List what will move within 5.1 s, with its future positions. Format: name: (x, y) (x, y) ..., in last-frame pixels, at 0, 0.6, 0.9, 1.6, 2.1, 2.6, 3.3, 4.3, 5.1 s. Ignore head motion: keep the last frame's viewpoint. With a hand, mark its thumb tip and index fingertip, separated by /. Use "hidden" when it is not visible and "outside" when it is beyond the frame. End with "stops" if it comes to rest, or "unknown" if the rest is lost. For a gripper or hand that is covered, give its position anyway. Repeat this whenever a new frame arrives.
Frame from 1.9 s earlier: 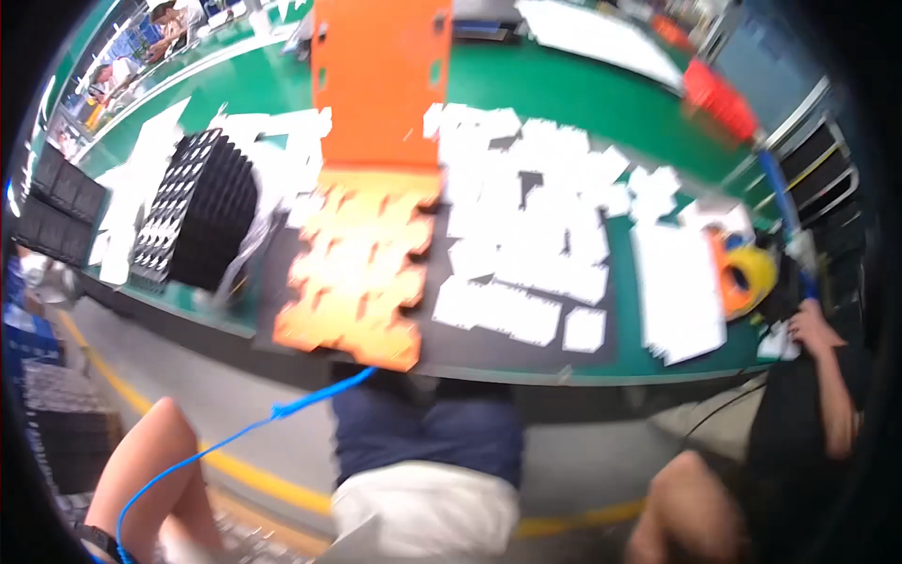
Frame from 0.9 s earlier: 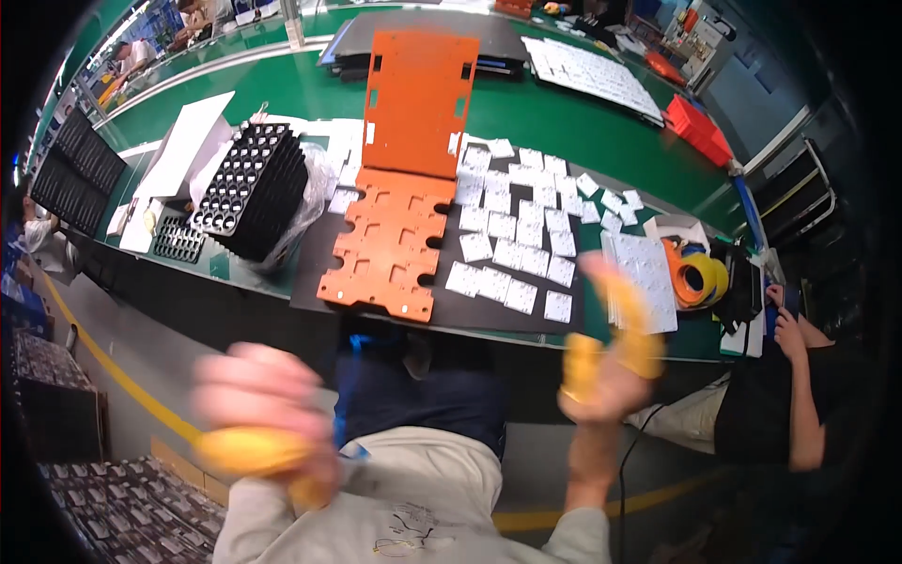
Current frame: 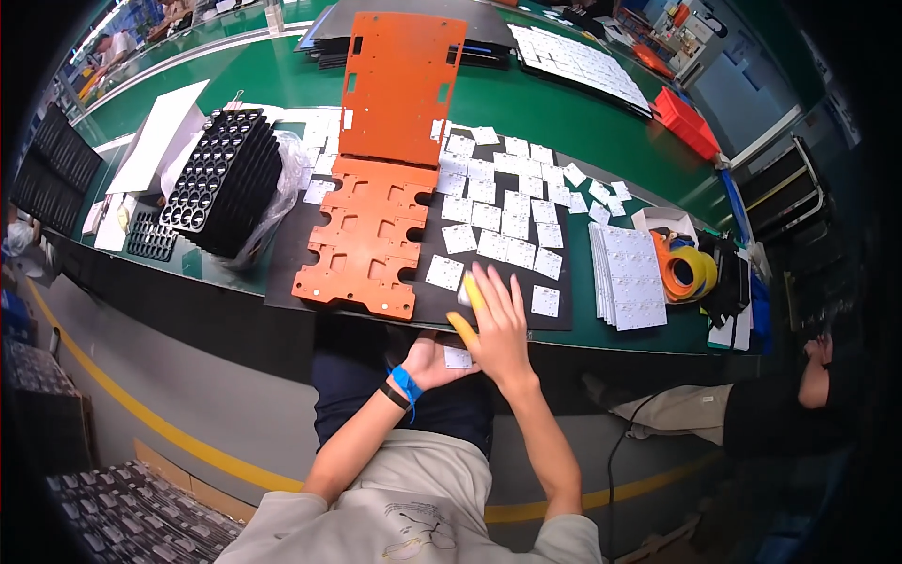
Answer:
small white circuit board: (519, 252) (519, 252) (519, 252) (519, 252) (519, 252) (503, 329) (189, 307) (218, 276) (228, 308)
small white circuit board: (548, 262) (548, 262) (548, 262) (548, 264) (478, 365) (471, 385) (213, 348) (204, 319) (187, 335)
small white circuit board: (545, 300) (545, 300) (545, 300) (478, 370) hidden hidden hidden hidden hidden
small white circuit board: (445, 272) (446, 334) (457, 365) hidden hidden hidden hidden hidden hidden
small white circuit board: (469, 290) (447, 359) hidden hidden hidden hidden hidden hidden hidden
left hand: (443, 317)/(477, 321) (441, 326)/(464, 323) (459, 338)/(469, 349) (477, 335)/(493, 350) (475, 334)/(498, 340) (484, 347)/(498, 362) (207, 318)/(232, 294) (212, 293)/(249, 254) (262, 337)/(237, 273)
right hand: (458, 319)/(472, 285) (448, 352)/(451, 324) (506, 325)/(518, 301) (517, 288)/(547, 258) (494, 328)/(503, 301) (509, 339)/(513, 325) (225, 327)/(212, 303) (192, 140)/(183, 121) (264, 303)/(250, 260)

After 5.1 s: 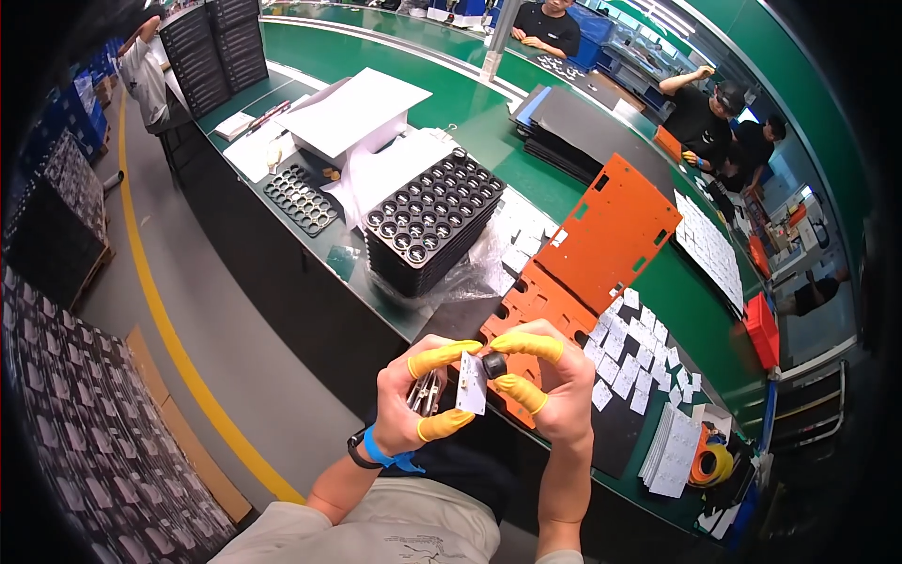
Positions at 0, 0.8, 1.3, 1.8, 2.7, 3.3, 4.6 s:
small white circuit board: (472, 384) (474, 392) (508, 399) (584, 341) (577, 332) stops
small white circuit board: (430, 392) (436, 397) (478, 430) (495, 415) (476, 385) (419, 377) (494, 382)
small black reflector cup: (495, 365) (489, 383) (522, 396) hidden hidden hidden hidden
left hand: (474, 414)/(472, 347) (480, 418)/(478, 356) (482, 376)/(523, 388) (507, 374)/(544, 388) (472, 354)/(503, 354) (417, 343)/(450, 344) (491, 381)/(499, 345)
right hand: (488, 387)/(498, 348) (488, 401)/(496, 367) (519, 409)/(528, 380) (591, 341)/(587, 350) (596, 311)/(601, 333) (456, 155)/(474, 155) (508, 386)/(516, 365)

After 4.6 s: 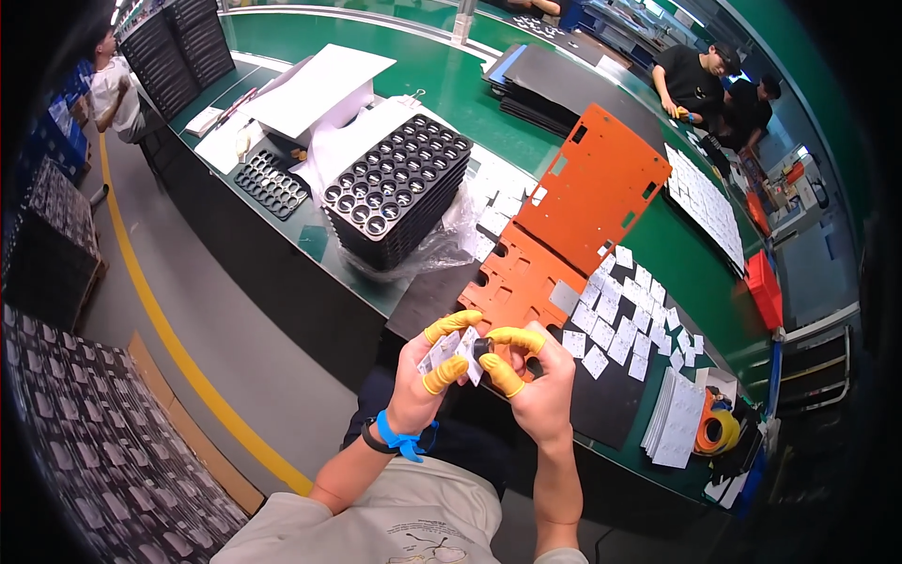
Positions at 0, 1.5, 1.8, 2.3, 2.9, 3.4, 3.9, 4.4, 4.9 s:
small white circuit board: (469, 357) (477, 382) (526, 380) (549, 328) stops
small white circuit board: hidden hidden hidden hidden hidden (428, 385) (374, 366) (371, 344) (353, 375)
empty plastic tray with round holes: (397, 173) (397, 173) (397, 173) (397, 173) (397, 173) (397, 173) (395, 184) (382, 184) (185, 210)
small black reflector cup: (483, 348) (493, 376) (529, 390) hidden hidden hidden hidden hidden hidden
left hand: (462, 357)/(473, 316) (454, 368)/(490, 348) (489, 368)/(525, 374) (474, 389)/(503, 386) (480, 383)/(511, 379) (417, 365)/(457, 358) (360, 346)/(393, 344) (359, 327)/(391, 323) (350, 354)/(367, 341)
right hand: (485, 361)/(492, 337) (491, 409)/(507, 364) (532, 375)/(547, 362) (555, 332)/(552, 345) (546, 326)/(559, 346) (540, 303)/(563, 307) (426, 217)/(354, 160) (426, 207)/(350, 155) (183, 242)/(209, 185)

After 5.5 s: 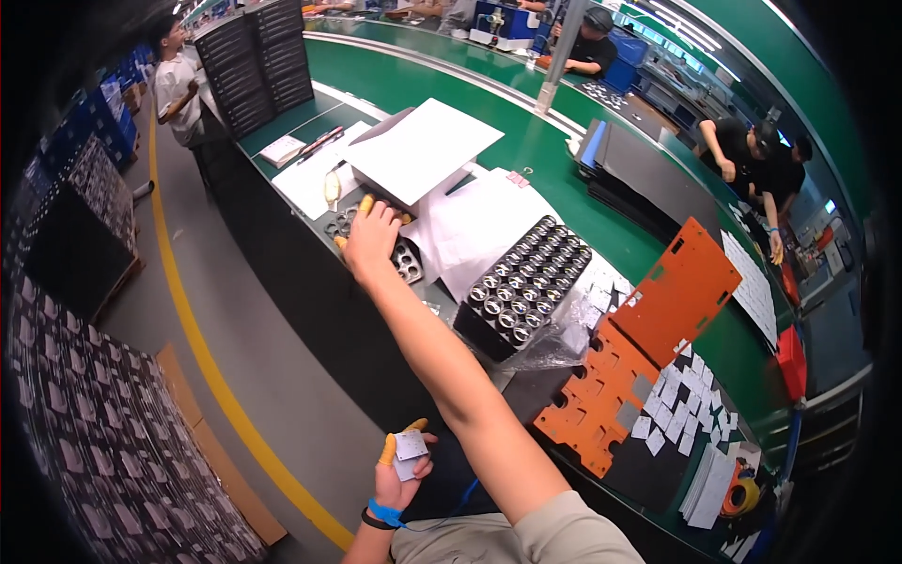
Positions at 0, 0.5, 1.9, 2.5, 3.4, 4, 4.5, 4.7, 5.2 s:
small white circuit board: (410, 446) (446, 427) (543, 449) (581, 454) (571, 453) (591, 481) (612, 471) (616, 449) (600, 442)
small white circuit board: hidden hidden (511, 455) (547, 464) (535, 461) (562, 499) (571, 499) (555, 504) (559, 498)
small black reflector cup: (520, 336) (520, 336) (573, 437) (591, 441) (579, 449) (597, 476) hidden hidden hidden
left hand: (388, 433)/(422, 422) (441, 427)/(454, 398) (548, 473)/(543, 413) (592, 475)/(576, 424) (579, 472)/(567, 424) (572, 464)/(593, 466) (585, 471)/(603, 480) (574, 480)/(590, 483) (570, 497)/(592, 471)
right hand: (338, 238)/(369, 204) (521, 349)/(539, 341) (570, 449)/(566, 421) (593, 451)/(596, 426) (582, 457)/(588, 436) (592, 489)/(603, 467) (614, 469)/(621, 461) (619, 451)/(618, 460) (604, 443)/(599, 456)

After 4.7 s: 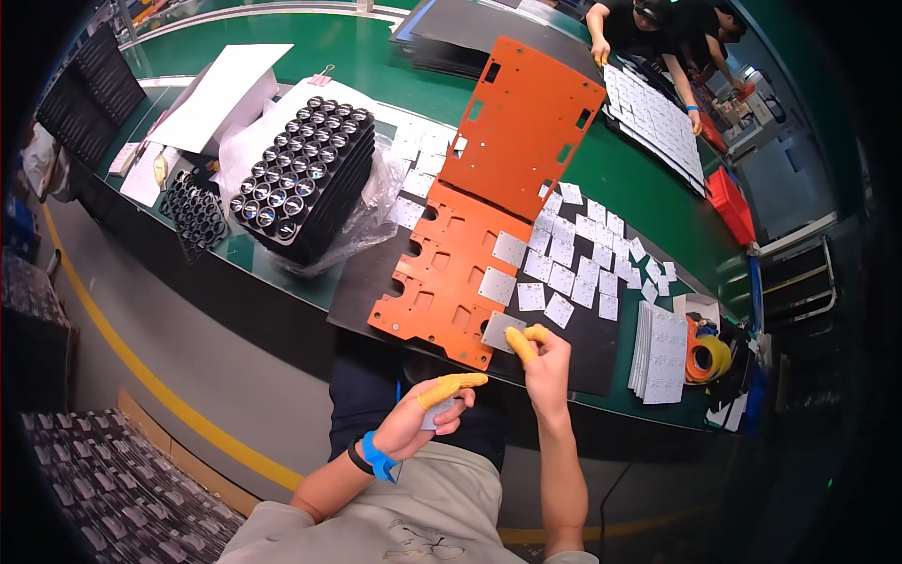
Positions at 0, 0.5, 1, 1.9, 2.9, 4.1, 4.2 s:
small white circuit board: (502, 331) (483, 327) (478, 322) stops
small white circuit board: (438, 415) (428, 406) (416, 383) (317, 315) (280, 329) (335, 343) (333, 344)
small black reflector cup: hidden hidden hidden (336, 291) (307, 310) (349, 328) (350, 329)
left hand: (449, 381)/(479, 380) (436, 407)/(471, 366) (415, 350)/(448, 342) (303, 328)/(344, 295) (287, 360)/(310, 287) (376, 365)/(333, 304) (376, 368)/(334, 300)
right hand: (507, 333)/(511, 345) (488, 327)/(491, 343) (418, 395)/(430, 343) (320, 302)/(324, 264) (319, 319)/(298, 289) (366, 340)/(350, 310) (366, 341)/(354, 312)

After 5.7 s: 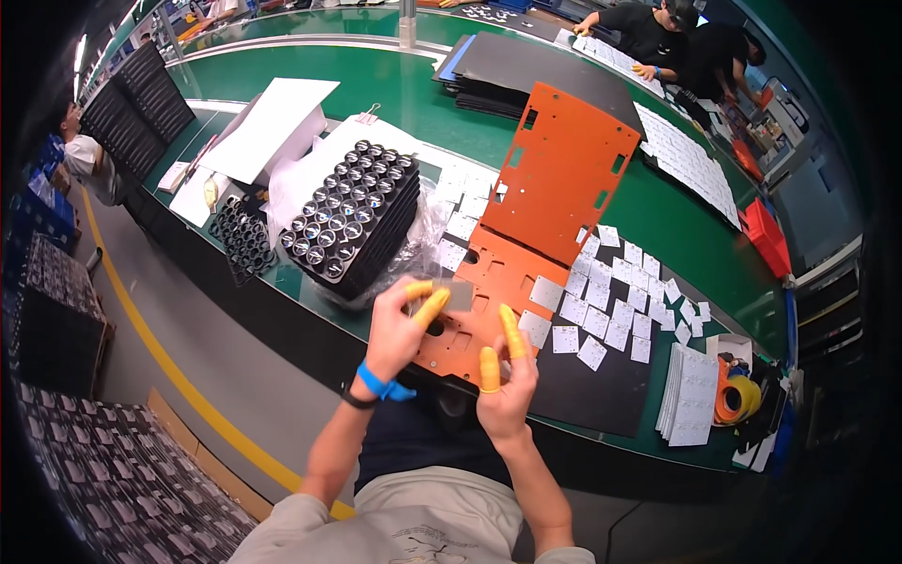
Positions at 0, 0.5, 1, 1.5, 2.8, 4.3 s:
small white circuit board: (454, 296) (470, 257) (479, 260) (464, 261) stops
small white circuit board: hidden hidden hidden (405, 362) (344, 358) (427, 354)
small black reflector cup: hidden hidden hidden hidden (359, 251) (422, 361)
left hand: (445, 295)/(442, 289) (463, 251)/(447, 254) (470, 256)/(451, 252) (399, 312)/(441, 335) (339, 390)/(368, 333) (409, 347)/(428, 339)
right hand: (483, 348)/(498, 313) (502, 373)/(521, 338) (485, 375)/(502, 339) (416, 365)/(414, 325) (354, 262)/(365, 246) (410, 363)/(423, 330)

